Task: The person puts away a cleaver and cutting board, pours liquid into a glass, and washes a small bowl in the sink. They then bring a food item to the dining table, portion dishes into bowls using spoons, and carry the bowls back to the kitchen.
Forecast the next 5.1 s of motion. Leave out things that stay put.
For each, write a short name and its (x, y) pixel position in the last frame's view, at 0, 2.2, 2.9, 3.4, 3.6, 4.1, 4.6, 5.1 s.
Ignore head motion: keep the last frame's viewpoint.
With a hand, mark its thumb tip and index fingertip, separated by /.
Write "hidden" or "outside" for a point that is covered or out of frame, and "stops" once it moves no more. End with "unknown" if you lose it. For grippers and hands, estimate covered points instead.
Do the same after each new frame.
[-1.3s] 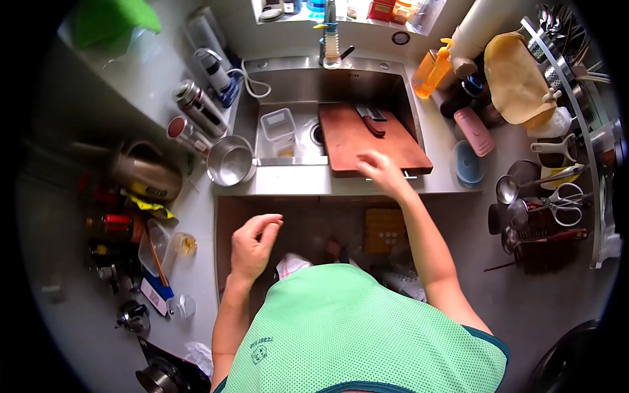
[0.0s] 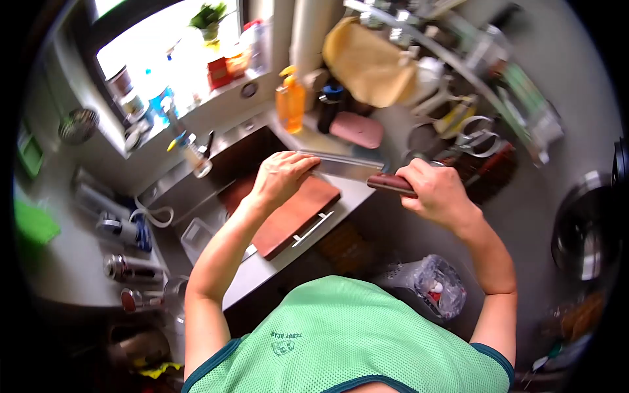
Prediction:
cleaver with a wooden handle: (354, 170) (559, 75) (514, 66) (519, 76) hidden hidden hidden hidden
brown wooden cutting board: (287, 208) (287, 208) (287, 208) (287, 208) (287, 208) (279, 198) (289, 207) (316, 242)
left hand: (309, 171)/(317, 160) (545, 54)/(547, 40) (486, 61)/(492, 50) (233, 149)/(232, 147) (242, 210)/(234, 210) (249, 216)/(250, 225) (259, 240)/(267, 245) (305, 326)/(298, 313)

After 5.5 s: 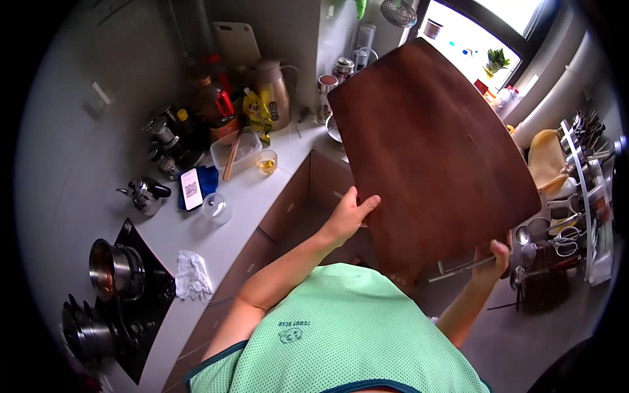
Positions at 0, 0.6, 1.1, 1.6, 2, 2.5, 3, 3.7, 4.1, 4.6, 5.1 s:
brown wooden cutting board: (430, 157) (376, 18) outside outside (256, 4) (253, 16) (252, 22) (254, 23) (264, 30) stops
left hand: (378, 196)/(375, 193) (341, 66)/(348, 63) (320, 16)/(330, 17) (283, 16)/(294, 15) (267, 24)/(278, 18) (263, 36)/(274, 29) (258, 44)/(266, 36) (259, 45)/(264, 35) (261, 40)/(273, 35) (328, 126)/(324, 128) (329, 145)/(321, 147)
right hand: (497, 246)/(501, 211) (474, 9)/outside outside outside outside outside outside (226, 3)/(230, 4) outside (378, 113)/(375, 115) (370, 140)/(369, 141)

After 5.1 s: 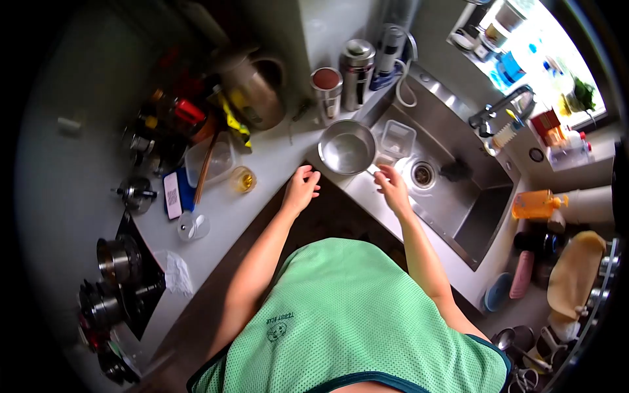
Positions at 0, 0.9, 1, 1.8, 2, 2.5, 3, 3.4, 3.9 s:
left hand: (317, 173)/(311, 168) (264, 213)/(262, 208) (264, 214)/(263, 210) (366, 207)/(367, 202) (380, 213)/(380, 209) (311, 224)/(307, 227) (261, 264)/(263, 266) (260, 282)/(260, 284) (223, 367)/(224, 369)
right hand: (376, 173)/(379, 167) (370, 151)/(376, 147) (371, 152)/(377, 146) (424, 218)/(434, 210) (426, 230)/(436, 223) (368, 215)/(375, 201) (276, 253)/(276, 241) (273, 269)/(271, 259) (225, 352)/(222, 344)

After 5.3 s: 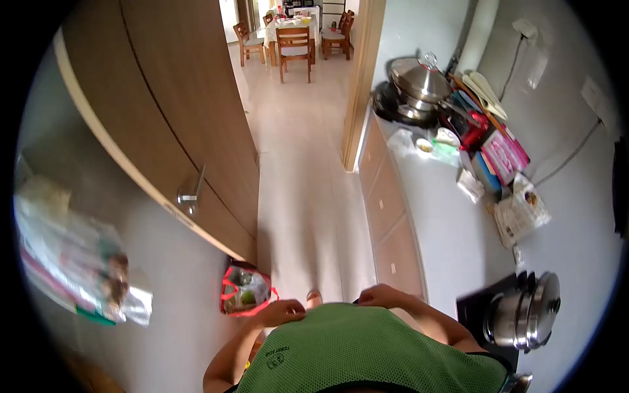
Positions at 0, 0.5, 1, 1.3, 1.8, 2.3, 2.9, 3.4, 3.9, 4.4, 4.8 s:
left hand: (304, 316)/(303, 313) (285, 197)/(286, 199) (283, 116)/(283, 120) (286, 76)/(286, 80) (301, 53)/(300, 56) (307, 35)/(307, 36) (326, 19)/(324, 19) (317, 15)/(317, 16) (313, 14)/(313, 15) (315, 15)/(315, 16) (318, 15)/(318, 16)
right hand: (359, 307)/(360, 302) (340, 181)/(338, 186) (321, 113)/(318, 116) (311, 73)/(311, 77) (323, 61)/(324, 64) (324, 45)/(325, 47) (340, 29)/(340, 30) (326, 13)/(326, 14) (314, 9)/(313, 8) (307, 11)/(309, 11) (309, 3)/(310, 3)

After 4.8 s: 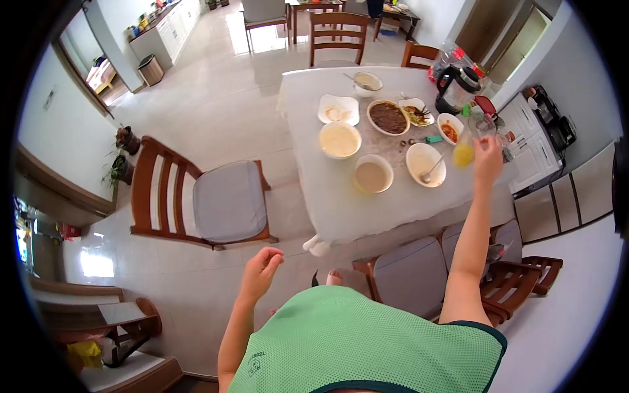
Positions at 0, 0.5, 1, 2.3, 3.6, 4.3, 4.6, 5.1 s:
tall clear glass: (472, 140) (112, 211) (70, 284) (42, 250) hidden hidden hidden hidden
left hand: (278, 257)/(280, 256) (136, 317)/(138, 313) (77, 289)/(68, 290) (39, 245)/(40, 251) unknown
right hand: (477, 140)/(483, 143) (108, 208)/(112, 200) (61, 283)/(58, 277) (41, 236)/(43, 236) (31, 243)/(32, 244) unknown

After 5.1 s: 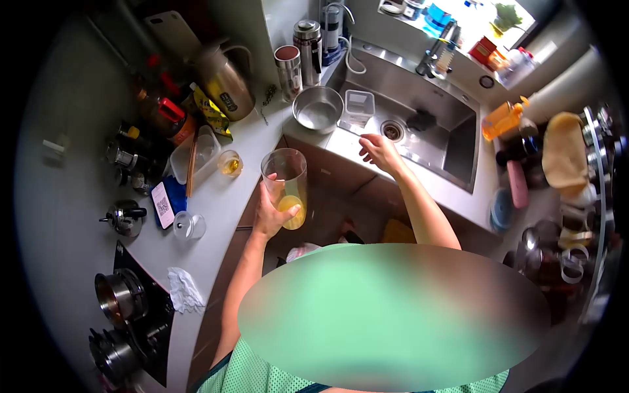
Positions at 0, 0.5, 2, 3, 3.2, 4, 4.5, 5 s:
small steel saucepan: (317, 108) (318, 111) (390, 83) (440, 52) (439, 50) (439, 34) (436, 30) (429, 38)
tall clear glass: (286, 188) (289, 156) (331, 123) (392, 105) (396, 105) (396, 101) (397, 98) (386, 98)
left hand: (298, 208)/(276, 175) (300, 173)/(278, 150) (332, 142)/(321, 108) (394, 120)/(384, 86) (396, 120)/(388, 86) unknown
right hand: (360, 139)/(359, 139) (334, 114)/(337, 122) (416, 91)/(414, 99) (471, 61)/(469, 55) (472, 58)/(472, 53) (472, 44)/(476, 29) (471, 42)/(476, 27) (459, 47)/(461, 37)

